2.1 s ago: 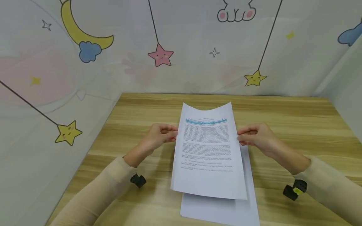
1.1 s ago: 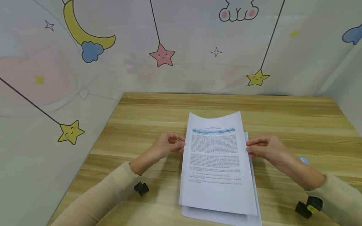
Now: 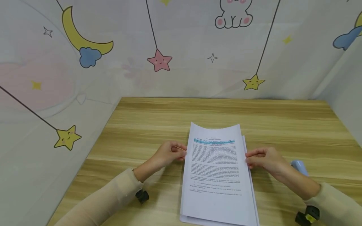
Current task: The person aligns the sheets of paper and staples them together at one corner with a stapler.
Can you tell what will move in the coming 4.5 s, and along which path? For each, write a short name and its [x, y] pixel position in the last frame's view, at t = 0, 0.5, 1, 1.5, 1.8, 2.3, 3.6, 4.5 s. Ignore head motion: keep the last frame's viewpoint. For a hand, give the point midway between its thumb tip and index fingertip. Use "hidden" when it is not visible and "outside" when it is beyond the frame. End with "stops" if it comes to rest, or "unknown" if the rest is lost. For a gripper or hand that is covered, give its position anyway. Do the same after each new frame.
left hand: [183, 151] [184, 153] [185, 155] [185, 156] [186, 157] [183, 154] [184, 142] [186, 142]
right hand: [240, 158] [240, 160] [242, 162] [242, 163] [244, 164] [246, 158] [241, 143] [240, 142]

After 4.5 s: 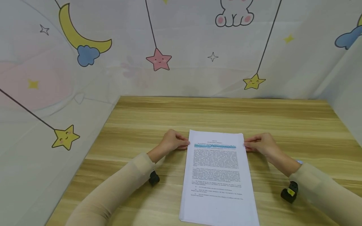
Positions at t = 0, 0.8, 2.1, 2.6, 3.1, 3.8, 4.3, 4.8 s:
printed paper with blue highlight: [217, 175] [217, 173] [215, 155] [214, 124] [218, 99] stops
left hand: [186, 142] [185, 140] [185, 123] [184, 95] [186, 85] [181, 85] [183, 84] [180, 85]
right hand: [240, 142] [238, 140] [236, 122] [241, 94] [250, 81] [252, 79] stops

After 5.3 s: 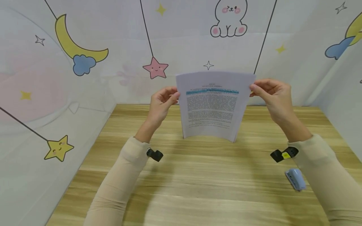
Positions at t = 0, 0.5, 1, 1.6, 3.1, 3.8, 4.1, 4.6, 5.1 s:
printed paper with blue highlight: [212, 108] [212, 107] [213, 107] [212, 108] [214, 128] [214, 151] [213, 159] [214, 169] [215, 175]
left hand: [176, 94] [176, 94] [177, 94] [176, 93] [178, 101] [180, 117] [181, 124] [182, 135] [184, 140]
right hand: [247, 87] [246, 89] [245, 89] [246, 90] [245, 95] [240, 115] [239, 123] [235, 133] [236, 139]

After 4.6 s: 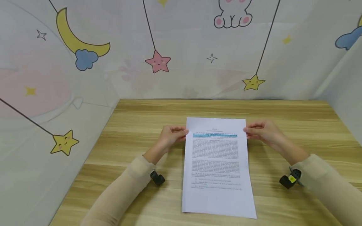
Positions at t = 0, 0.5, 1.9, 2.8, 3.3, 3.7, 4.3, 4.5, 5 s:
printed paper with blue highlight: [217, 164] [218, 170] stops
small light blue stapler: [302, 175] [302, 175] [302, 175] [300, 172] [300, 172] [296, 165] [270, 135] [263, 134] [254, 133]
left hand: [184, 130] [187, 135] stops
right hand: [239, 129] [240, 134] [256, 131] [292, 163] [293, 169] [290, 161] [265, 138] [258, 136] [248, 136]

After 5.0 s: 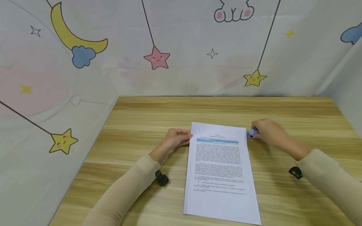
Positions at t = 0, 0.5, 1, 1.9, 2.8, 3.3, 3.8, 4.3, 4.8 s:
right hand: [249, 134] [245, 133] [244, 133] [233, 112] [232, 107] [234, 106] [228, 111] [225, 114] [223, 115]

